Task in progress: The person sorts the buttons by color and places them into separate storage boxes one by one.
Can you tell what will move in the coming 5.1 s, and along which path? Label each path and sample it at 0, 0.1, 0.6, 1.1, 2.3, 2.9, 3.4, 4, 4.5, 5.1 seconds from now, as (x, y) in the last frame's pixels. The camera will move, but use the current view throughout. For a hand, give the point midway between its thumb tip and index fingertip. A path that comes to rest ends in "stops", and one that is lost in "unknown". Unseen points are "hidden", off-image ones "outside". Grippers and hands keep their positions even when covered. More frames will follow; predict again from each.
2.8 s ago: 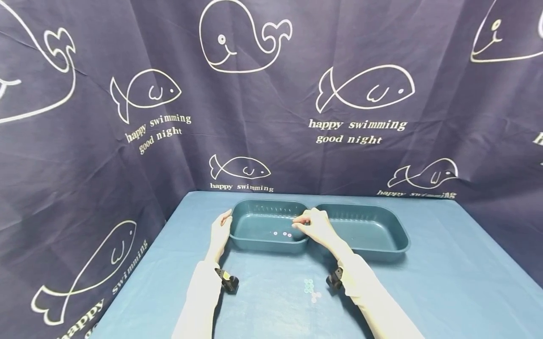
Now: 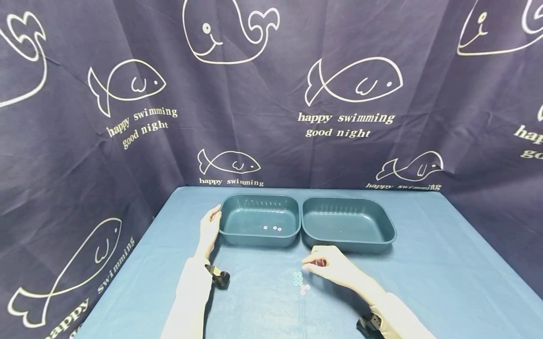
small pink button: (307, 287) (307, 287) (307, 287) (307, 287) (304, 283) (301, 265) (297, 251) (291, 233) (282, 225) (275, 223)
right hand: (308, 268) (309, 270) (310, 284) (312, 291) (310, 284) (306, 266) (302, 252) (296, 234) (287, 226) (280, 225)

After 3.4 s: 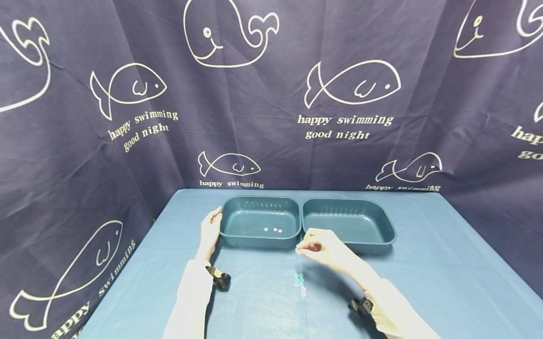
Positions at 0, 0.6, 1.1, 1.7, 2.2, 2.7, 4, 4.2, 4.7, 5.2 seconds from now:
small pink button: (298, 251) (292, 234) (282, 227) (275, 225) (272, 224) (269, 224) (271, 235) stops
right hand: (303, 253) (296, 235) (287, 228) (280, 226) (275, 225) (273, 224) (286, 225) (289, 230) (296, 239) (302, 250)

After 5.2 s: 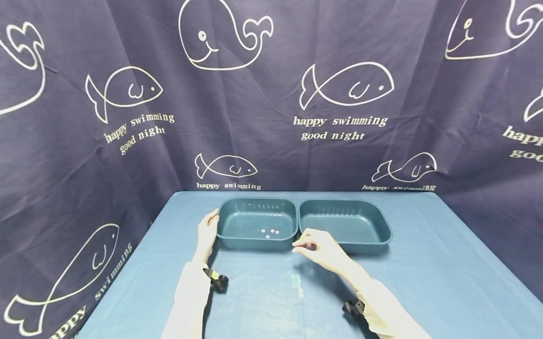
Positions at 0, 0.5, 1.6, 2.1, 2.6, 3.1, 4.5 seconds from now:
right hand: (298, 250) (301, 260) (308, 285) (308, 291) stops

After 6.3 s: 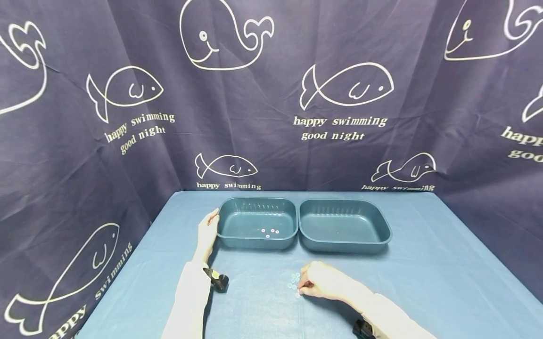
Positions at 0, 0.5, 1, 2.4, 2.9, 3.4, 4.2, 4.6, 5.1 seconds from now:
small pink button: (300, 292) (299, 287) (304, 258) (285, 218) (275, 217) (268, 218) hidden hidden hidden
right hand: (305, 294) (306, 287) (310, 259) (291, 220) (281, 218) (274, 220) (275, 217) (275, 216) (276, 221)

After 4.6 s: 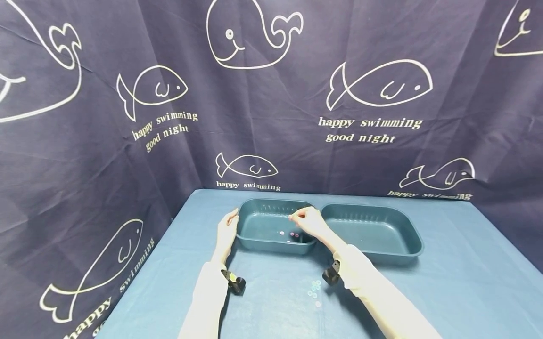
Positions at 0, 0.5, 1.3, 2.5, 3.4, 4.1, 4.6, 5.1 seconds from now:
small pink button: (317, 304) (317, 304) (317, 304) (317, 304) (318, 305) (319, 306) (319, 306) (320, 293)
right hand: (296, 220) (298, 225) (313, 249) (322, 297) (324, 309) (324, 310) (326, 310) (325, 297)

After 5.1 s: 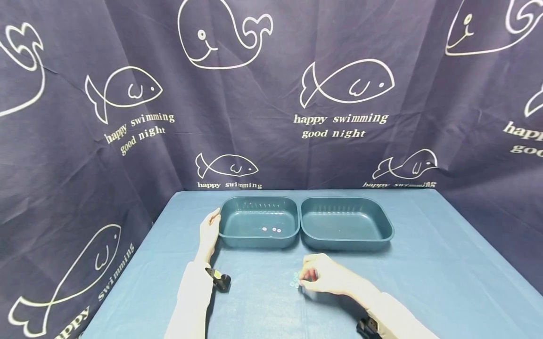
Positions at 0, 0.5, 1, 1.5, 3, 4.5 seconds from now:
small pink button: (300, 282) (301, 261) (296, 243) (286, 232) (268, 223) (269, 228)
right hand: (305, 286) (307, 264) (301, 245) (290, 233) (272, 224) (290, 228)

